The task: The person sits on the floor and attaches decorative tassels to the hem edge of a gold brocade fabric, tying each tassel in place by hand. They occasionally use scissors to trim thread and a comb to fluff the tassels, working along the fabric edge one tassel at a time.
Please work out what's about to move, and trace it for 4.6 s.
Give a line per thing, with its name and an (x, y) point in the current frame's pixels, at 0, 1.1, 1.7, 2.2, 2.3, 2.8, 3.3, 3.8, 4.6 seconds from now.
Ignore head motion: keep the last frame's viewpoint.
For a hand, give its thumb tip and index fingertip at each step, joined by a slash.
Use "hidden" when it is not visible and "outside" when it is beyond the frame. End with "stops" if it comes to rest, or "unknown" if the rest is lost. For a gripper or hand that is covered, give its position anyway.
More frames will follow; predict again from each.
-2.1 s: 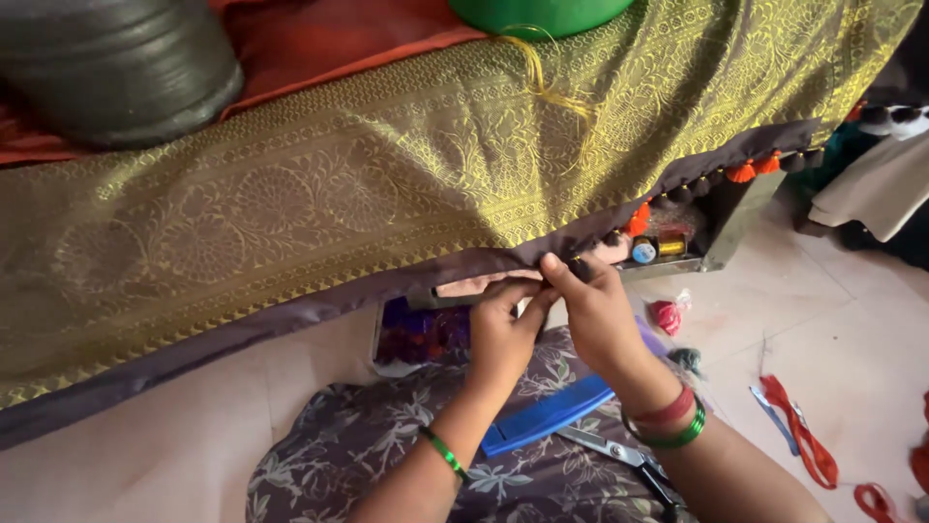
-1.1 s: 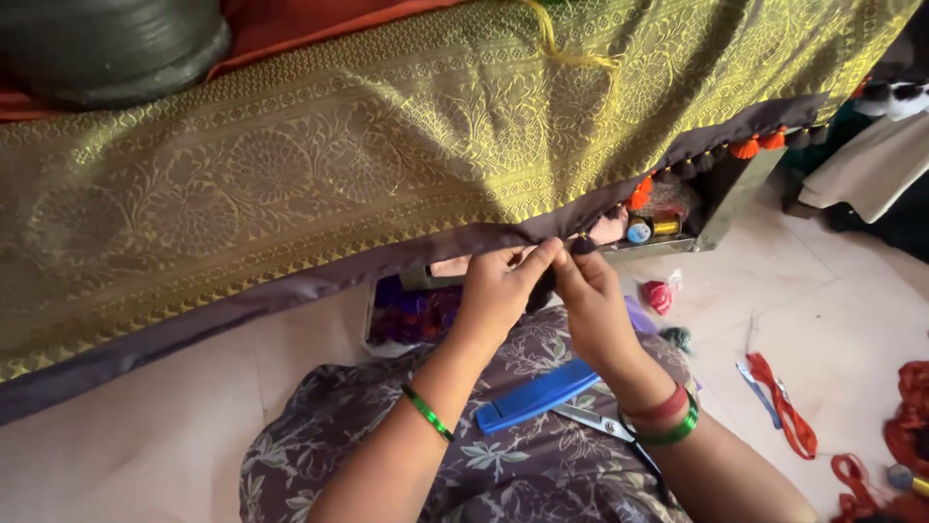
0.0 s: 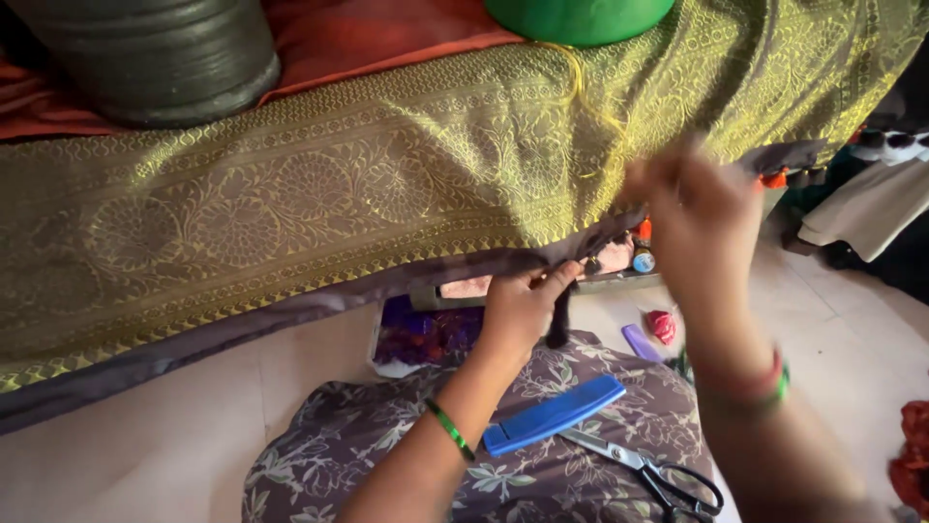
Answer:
dark brown thread bundle: (559, 317) hidden (569, 283) (548, 322) (540, 319) (546, 323) (552, 326) (558, 330) (568, 328)
short gold tying thread: (627, 171) (530, 272) (574, 293) (580, 287) (587, 271) (581, 276) (575, 282) (569, 287) (576, 276)
left hand: (575, 268)/(576, 272) (567, 269)/(578, 280) (562, 259)/(574, 267) (571, 270)/(571, 283) (579, 285)/(565, 294) (549, 275)/(555, 278) (545, 269)/(539, 264) (562, 282)/(561, 276) (565, 284)/(568, 282)
right hand: (642, 159)/(632, 178) (574, 336)/(550, 278) (606, 349)/(603, 310) (607, 302)/(602, 296) (613, 272)/(607, 265) (543, 278)/(521, 266) (538, 246)/(527, 239) (617, 306)/(598, 294) (588, 285)/(586, 263)

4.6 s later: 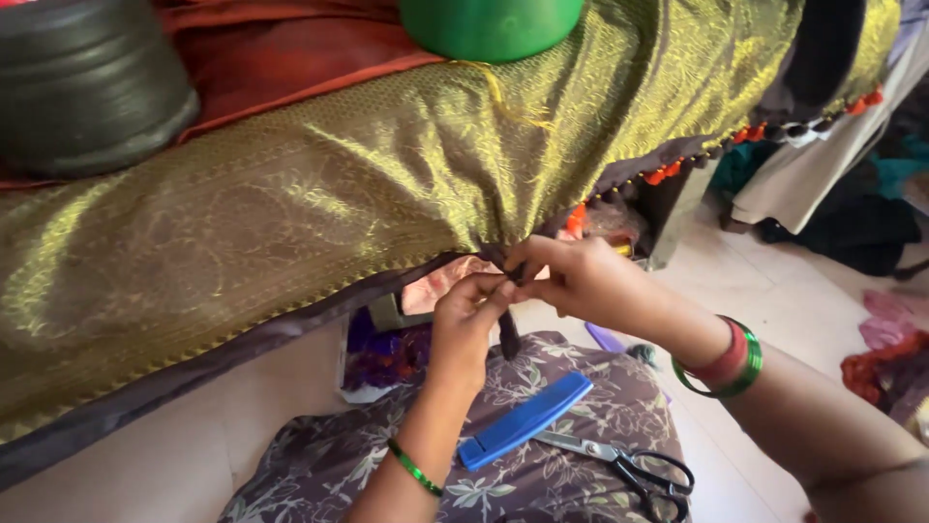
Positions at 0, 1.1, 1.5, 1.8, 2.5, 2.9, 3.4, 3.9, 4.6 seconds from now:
dark brown thread bundle: (508, 328) (505, 316) (518, 307) (518, 307) (518, 307) (518, 307) (518, 307) (512, 298) (505, 287)
short gold tying thread: (517, 279) (512, 274) (516, 277) (514, 285) (510, 281) (531, 284) (491, 270) (520, 277) (519, 278)
left hand: (509, 288)/(513, 285) (505, 282)/(505, 278) (490, 275)/(488, 273) (510, 284)/(503, 287) (526, 297)/(518, 299) (526, 289)/(526, 282) (510, 282)/(509, 280) (518, 284)/(516, 282) (531, 303)/(520, 294)
right hand: (527, 286)/(523, 265) (525, 274)/(522, 273) (527, 270)/(527, 275) (524, 273)/(526, 279) (525, 278)/(527, 275) (555, 291)/(545, 285) (528, 285)/(510, 266) (531, 282)/(529, 266) (530, 282)/(530, 279)

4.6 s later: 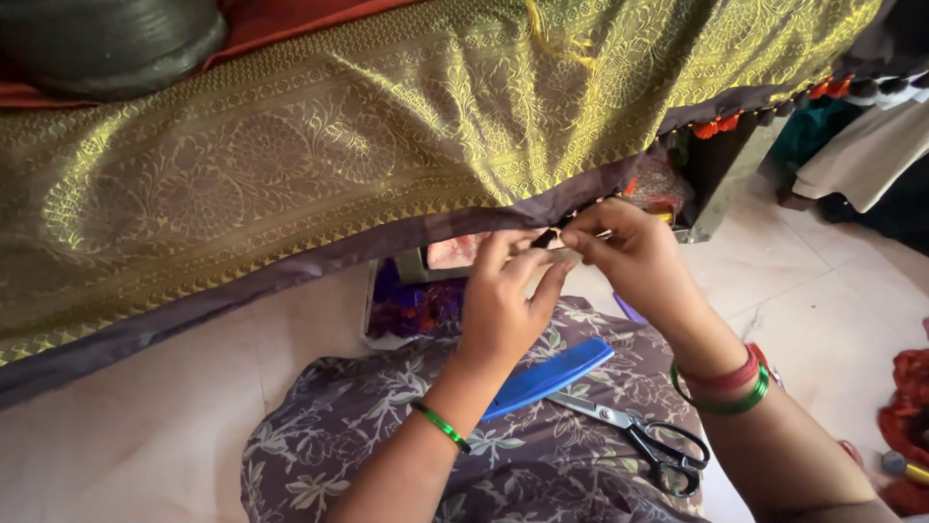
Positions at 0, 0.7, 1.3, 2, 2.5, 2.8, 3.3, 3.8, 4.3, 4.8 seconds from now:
black-handled scissors: (623, 421) (623, 421) (623, 421) (623, 421) (623, 421) (623, 421) (623, 421) (628, 421) (689, 459) (668, 348)
dark brown thread bundle: (543, 243) (545, 266) stops
short gold tying thread: (557, 237) (552, 225) (561, 231) (511, 204) (558, 226) (560, 223) (557, 230) (551, 248) (551, 238) (529, 245)
left hand: (568, 264)/(558, 254) (529, 228)/(527, 223) (535, 221)/(534, 230) (540, 228)/(543, 230) (555, 234)/(552, 234) (528, 222)/(519, 222) (529, 243)/(525, 245) (548, 265)/(550, 263) (545, 260)/(538, 263) (514, 260)/(510, 262)
right hand: (569, 242)/(569, 240) (576, 231)/(570, 223) (579, 238)/(572, 225) (559, 231)/(547, 203) (579, 241)/(570, 223) (596, 226)/(599, 220) (583, 249)/(586, 244) (640, 436)/(625, 414) (736, 512)/(707, 469) (705, 412)/(707, 398)

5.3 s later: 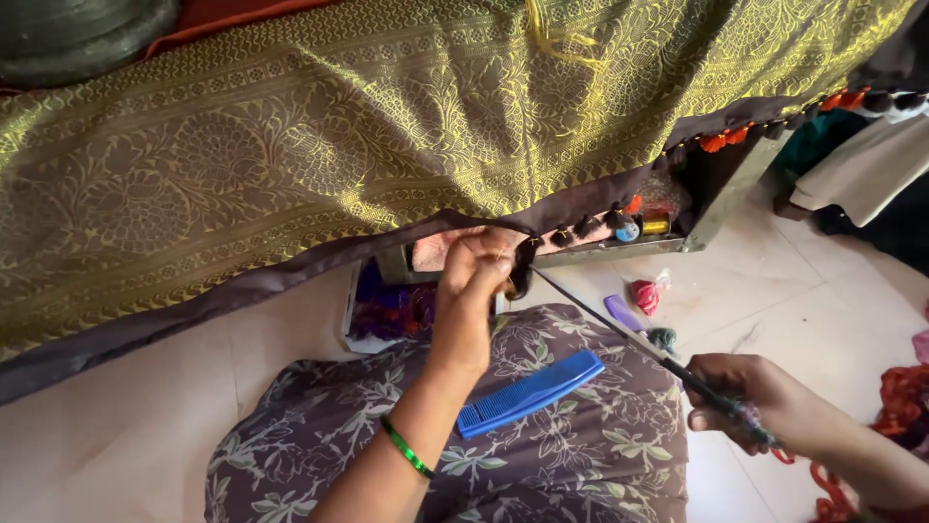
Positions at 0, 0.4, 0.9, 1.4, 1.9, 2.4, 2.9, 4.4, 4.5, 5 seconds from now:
black-handled scissors: (668, 365) (721, 320) (613, 251) (594, 252) (659, 341) (576, 456) stops
dark brown thread bundle: (521, 270) (521, 285) (508, 293) (505, 297) (472, 306) (468, 315) (475, 318) (599, 402) stops
red thread bundle with needle: (768, 438) (768, 438) (768, 438) (768, 438) (768, 438) (768, 438) (768, 438) (768, 438) (768, 438) (729, 386)
left hand: (500, 264)/(502, 247) (538, 239)/(536, 244) (521, 256)/(536, 259) (522, 258)/(537, 261) (474, 276)/(486, 276) (467, 275)/(490, 279) (404, 311)/(385, 289) (458, 376)/(454, 369) stops
right hand: (686, 424)/(702, 408) (751, 399)/(767, 367) (648, 320)/(666, 249) (635, 320)/(634, 228) (676, 387)/(685, 345) (536, 390)/(517, 336) (546, 330)/(543, 328) (736, 418)/(764, 414) (708, 442)/(728, 427) (693, 436)/(715, 412)

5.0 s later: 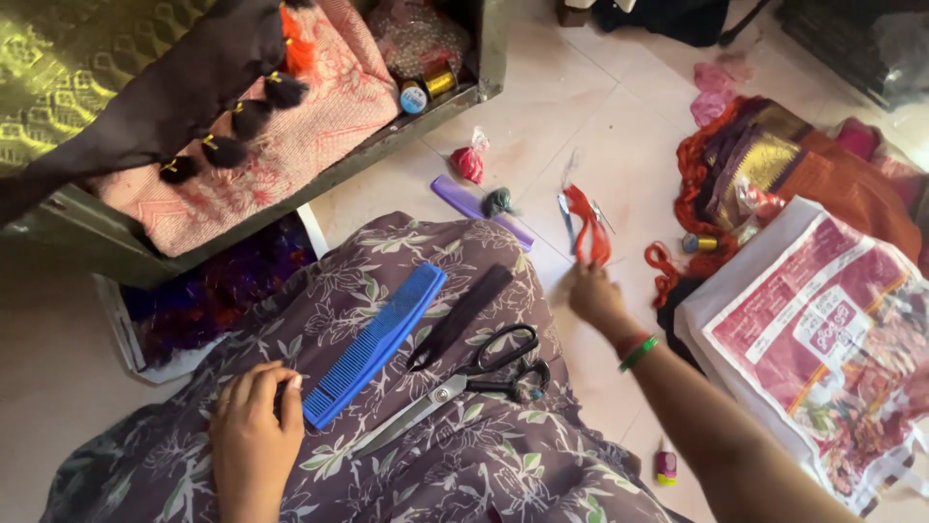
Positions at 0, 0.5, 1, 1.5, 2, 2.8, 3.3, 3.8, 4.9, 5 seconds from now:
red thread bundle with needle: (588, 230) (555, 246) (382, 286) (316, 415) (530, 371) (368, 447) (356, 312) (226, 259) (149, 305) (94, 336)
left hand: (295, 378)/(286, 374) (292, 378)/(284, 375) (345, 390)/(346, 367) (399, 424)/(394, 406) (330, 409)/(326, 416) (405, 438)/(397, 438) (229, 310)/(193, 255) (198, 225)/(237, 234) (211, 221)/(286, 259) (224, 224)/(280, 271)
right hand: (576, 289)/(586, 258) (579, 287)/(584, 287) (452, 334)/(435, 322) (405, 436)/(392, 421) (550, 358)/(541, 333) (485, 350)/(488, 353) (406, 237)/(399, 228) (307, 215)/(299, 222) (262, 235)/(254, 222) (277, 230)/(272, 208)

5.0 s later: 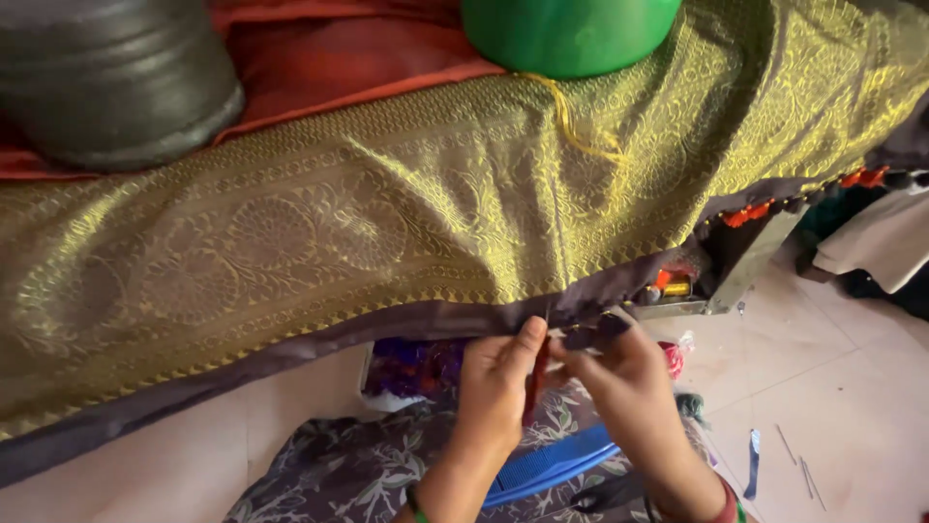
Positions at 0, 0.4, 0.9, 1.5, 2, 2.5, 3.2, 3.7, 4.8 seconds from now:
red thread bundle with needle: (534, 378) (554, 343) (558, 346) (553, 346) (558, 359) (558, 369) (565, 361) (555, 359) (561, 348)
left hand: (533, 326)/(543, 367) (547, 323)/(563, 343) (547, 326)/(574, 346) (545, 326)/(572, 343) (553, 325)/(578, 346) (551, 323)/(576, 343) (549, 325)/(574, 336) (519, 316)/(569, 329) (505, 381)/(496, 337)
right hand: (567, 347)/(569, 332) (568, 329)/(577, 321) (605, 292)/(612, 293) (584, 314)/(592, 306) (609, 304)/(620, 302) (607, 310)/(617, 306) (627, 287)/(627, 286) (634, 282)/(637, 282) (627, 299)/(643, 293)

